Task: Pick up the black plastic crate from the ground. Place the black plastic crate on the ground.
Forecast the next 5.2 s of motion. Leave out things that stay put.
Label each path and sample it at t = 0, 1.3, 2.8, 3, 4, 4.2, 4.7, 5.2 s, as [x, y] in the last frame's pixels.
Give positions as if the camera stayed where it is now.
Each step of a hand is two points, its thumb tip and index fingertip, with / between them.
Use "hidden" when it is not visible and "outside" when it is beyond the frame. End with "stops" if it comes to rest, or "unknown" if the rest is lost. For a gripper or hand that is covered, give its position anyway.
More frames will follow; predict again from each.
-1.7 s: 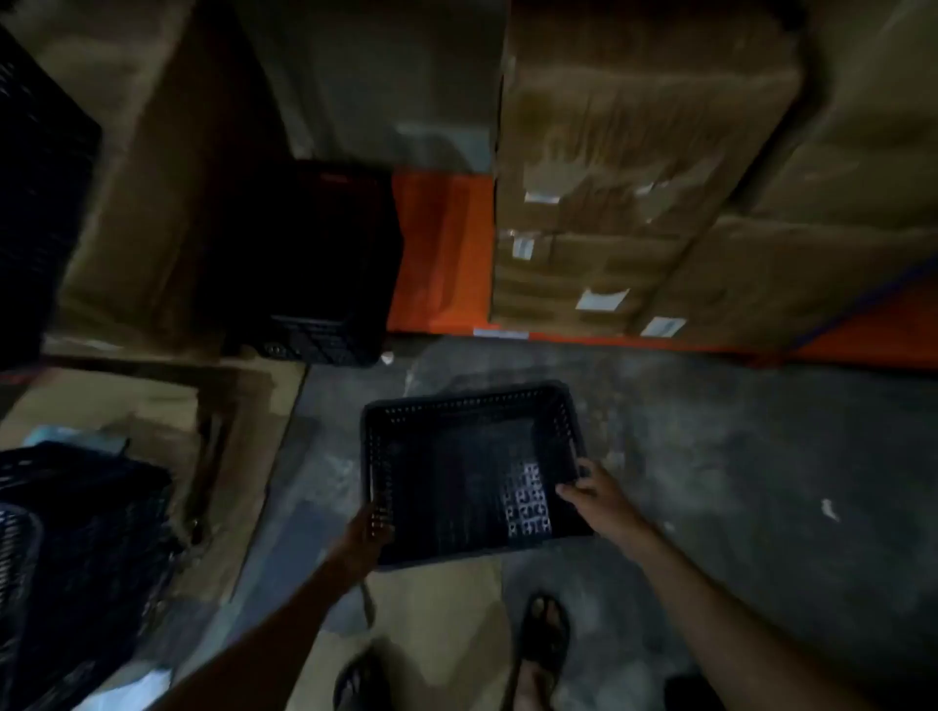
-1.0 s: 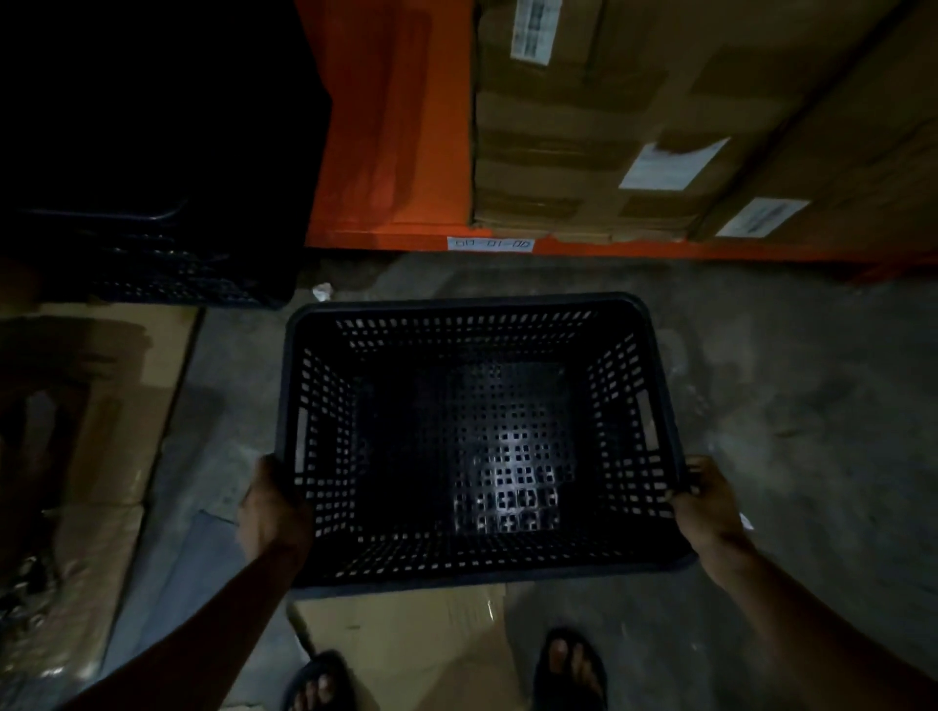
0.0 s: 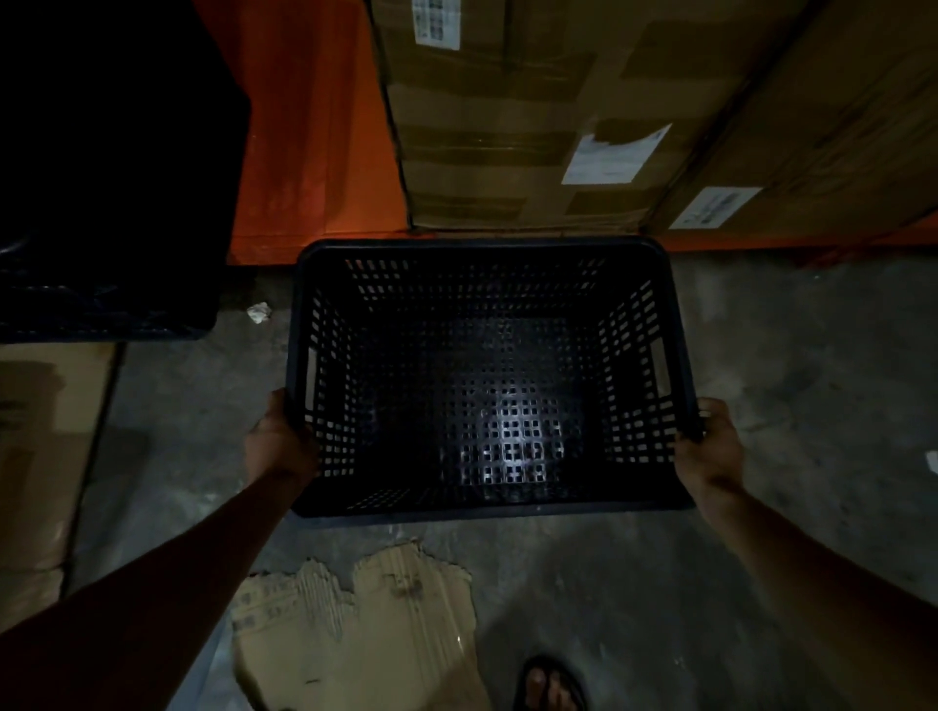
black plastic crate: [491, 381] [439, 429] stops
black plastic crate: hidden outside [830, 552] [637, 433] [505, 316] [503, 322] [494, 313] [508, 317]
left hand: [302, 426]/[292, 396] outside unknown
right hand: [681, 434]/[680, 409] outside unknown

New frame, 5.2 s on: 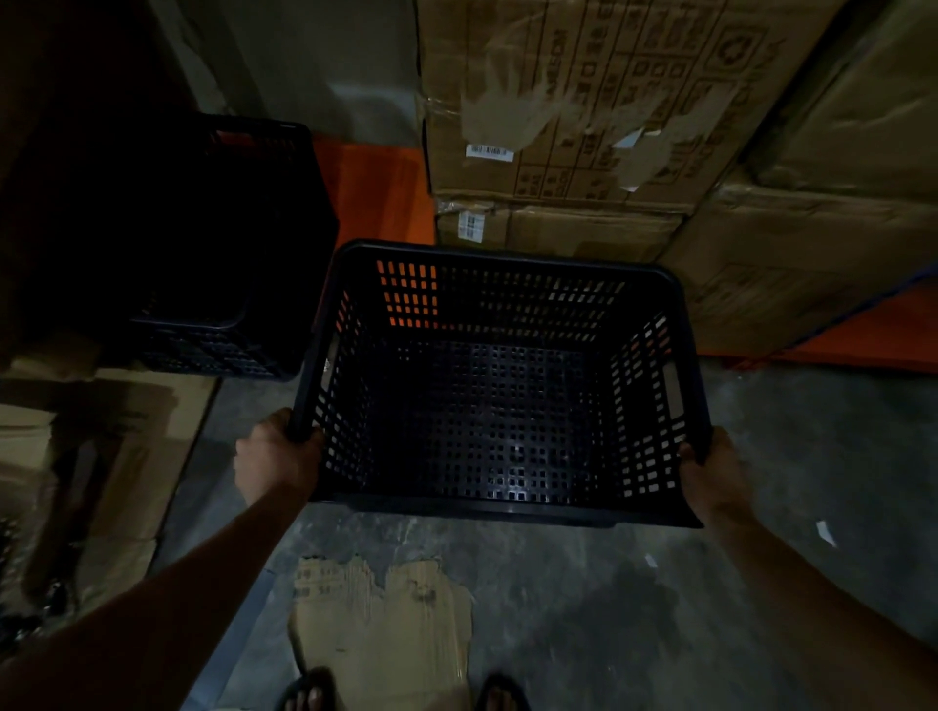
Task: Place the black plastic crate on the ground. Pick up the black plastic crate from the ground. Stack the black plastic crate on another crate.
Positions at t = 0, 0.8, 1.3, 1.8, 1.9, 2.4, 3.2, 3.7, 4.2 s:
black plastic crate: [498, 387] [494, 384] [527, 377] stops
black plastic crate: [227, 252] [227, 252] [227, 252] [227, 252] [227, 252] [227, 252] [190, 288] [57, 249] outside
left hand: [318, 429]/[304, 426] [320, 434]/[287, 419] [247, 407]/[217, 398] [31, 391]/[32, 406] [16, 378]/[20, 391] [123, 317]/[119, 333] [119, 356]/[116, 347] outside unknown
right hand: [684, 449]/[696, 444] [661, 451]/[708, 408] [422, 386]/[438, 337] [153, 302]/[190, 257] [126, 288]/[164, 247] [213, 235]/[241, 210] [241, 237]/[271, 231] [73, 196]/[99, 187] outside

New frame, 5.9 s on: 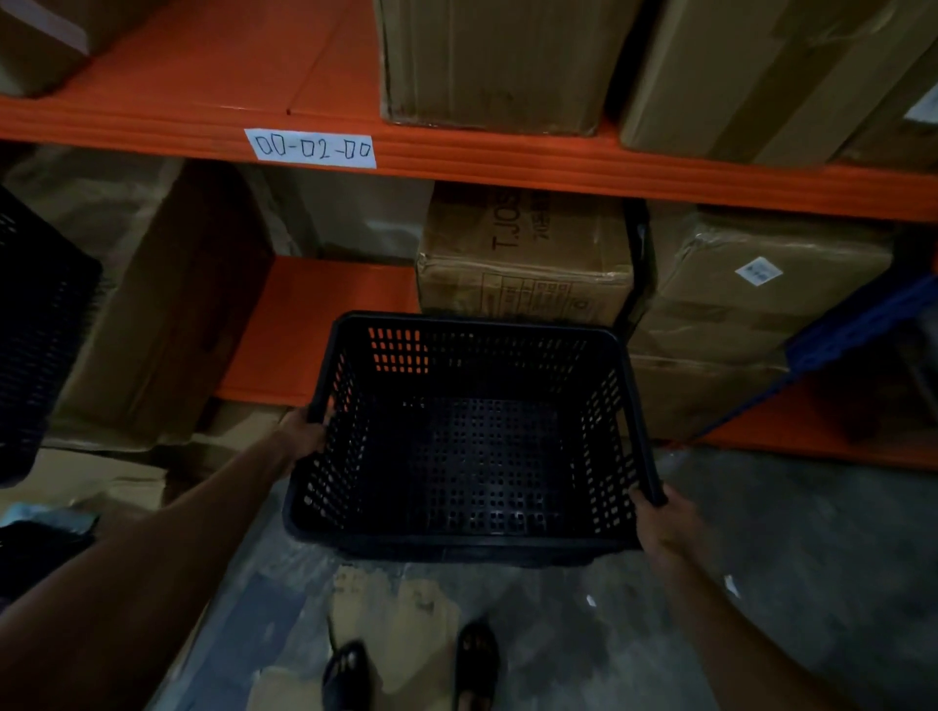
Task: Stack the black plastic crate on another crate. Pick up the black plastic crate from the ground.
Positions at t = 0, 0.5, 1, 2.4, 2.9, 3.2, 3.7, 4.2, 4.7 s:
black plastic crate: [472, 437] [465, 426] [466, 434] [469, 429] [467, 515] stops
black plastic crate: [37, 330] [37, 330] [37, 330] [37, 330] [37, 330] [37, 330] [37, 330] [5, 371] [12, 379]
left hand: [317, 436]/[330, 429] [324, 424]/[335, 409] [332, 422]/[332, 400] [361, 456]/[333, 389] [123, 485]/[71, 454] outside outside outside outside
right hand: [630, 487]/[637, 489] [618, 479]/[622, 484] [618, 496]/[625, 500] [588, 486]/[619, 431] [248, 422]/[263, 371] outside/[15, 368] outside outside outside

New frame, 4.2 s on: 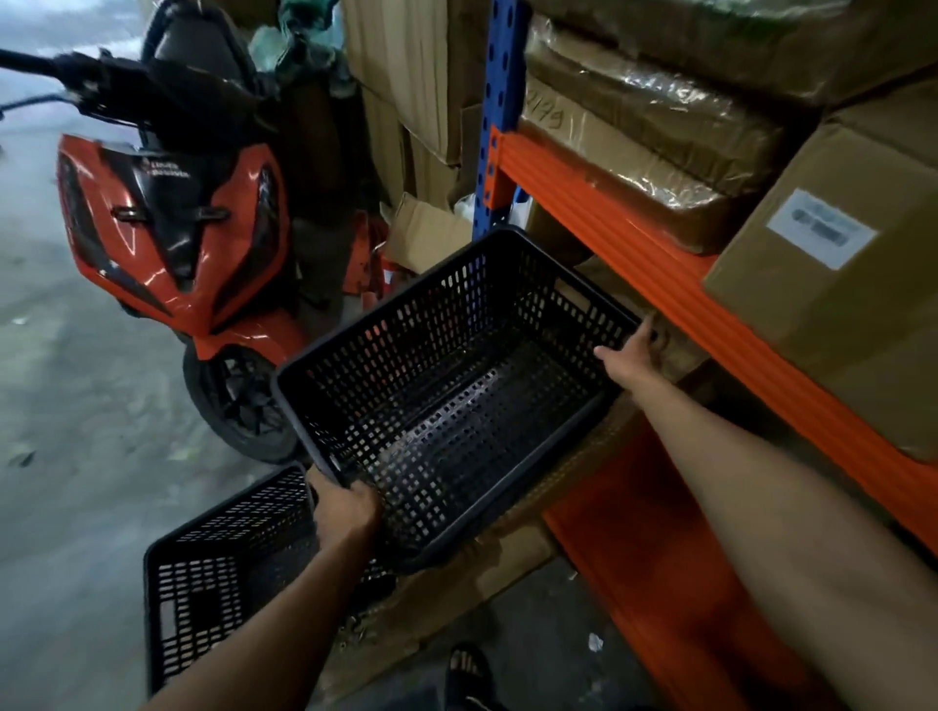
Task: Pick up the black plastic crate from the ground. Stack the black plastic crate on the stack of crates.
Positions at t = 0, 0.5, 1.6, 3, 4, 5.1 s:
black plastic crate: [457, 396] [443, 429] hidden hidden hidden hidden
left hand: [354, 491]/[317, 473] [289, 456]/[275, 452] outside outside outside outside
right hand: [598, 351]/[648, 316] [650, 413]/[651, 393] unknown

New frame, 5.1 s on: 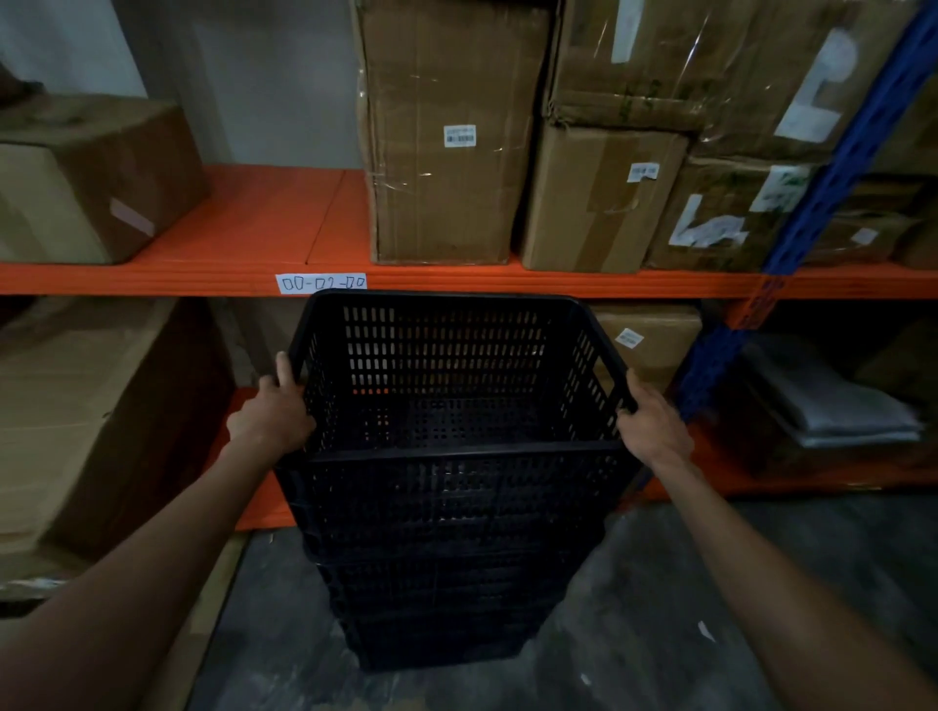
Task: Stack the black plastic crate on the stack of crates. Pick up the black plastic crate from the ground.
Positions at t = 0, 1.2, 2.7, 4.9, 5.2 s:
black plastic crate: [457, 418] [466, 495] stops
left hand: [311, 414]/[281, 353] outside outside unknown
right hand: [623, 409]/[632, 369] [76, 447]/[91, 442] outside [312, 76]/[318, 89] [538, 122]/[546, 134]

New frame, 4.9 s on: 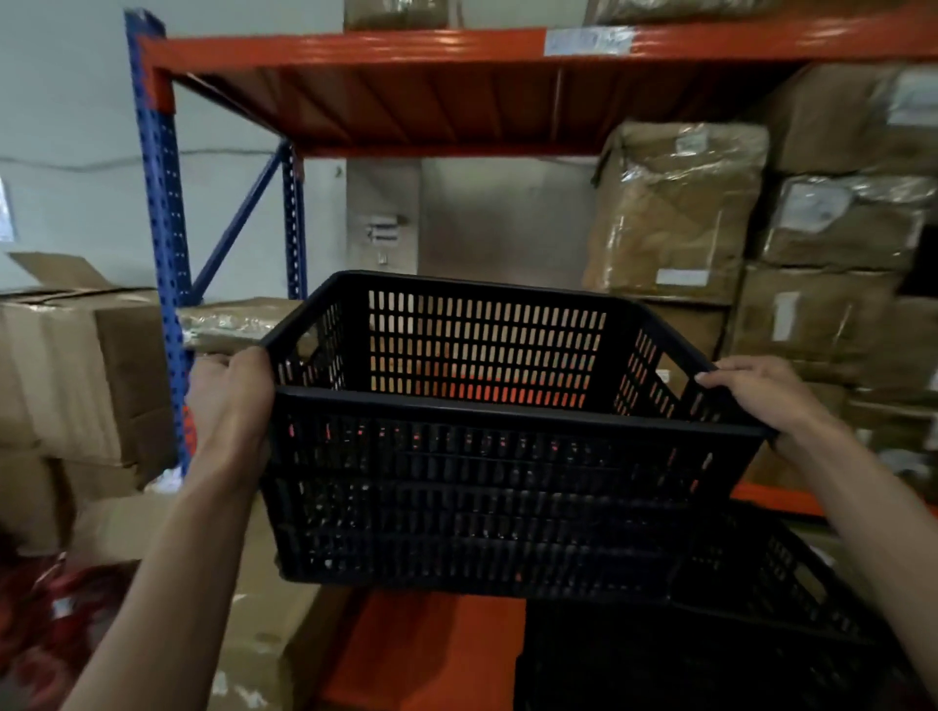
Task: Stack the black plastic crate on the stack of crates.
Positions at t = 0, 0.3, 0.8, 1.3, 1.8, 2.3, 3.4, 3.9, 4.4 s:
black plastic crate: [506, 440] [639, 448] [698, 434] [766, 464] [805, 469] [806, 468] [808, 466] [764, 471] [774, 473]
left hand: [263, 356]/[263, 363] [389, 344]/[381, 351] [498, 368]/[492, 373] [575, 392]/[553, 401] [588, 402]/[562, 407] [587, 400]/[562, 407] [692, 421]/[632, 404] [585, 401]/[563, 384] [598, 406]/[571, 374]
right hand: [695, 379]/[701, 385] [796, 400]/[802, 406] [882, 412]/[887, 418] [892, 438]/[892, 442] [887, 441]/[886, 437] [886, 439]/[886, 439] [828, 427]/[825, 425] [851, 438]/[843, 421] [848, 435]/[841, 420]

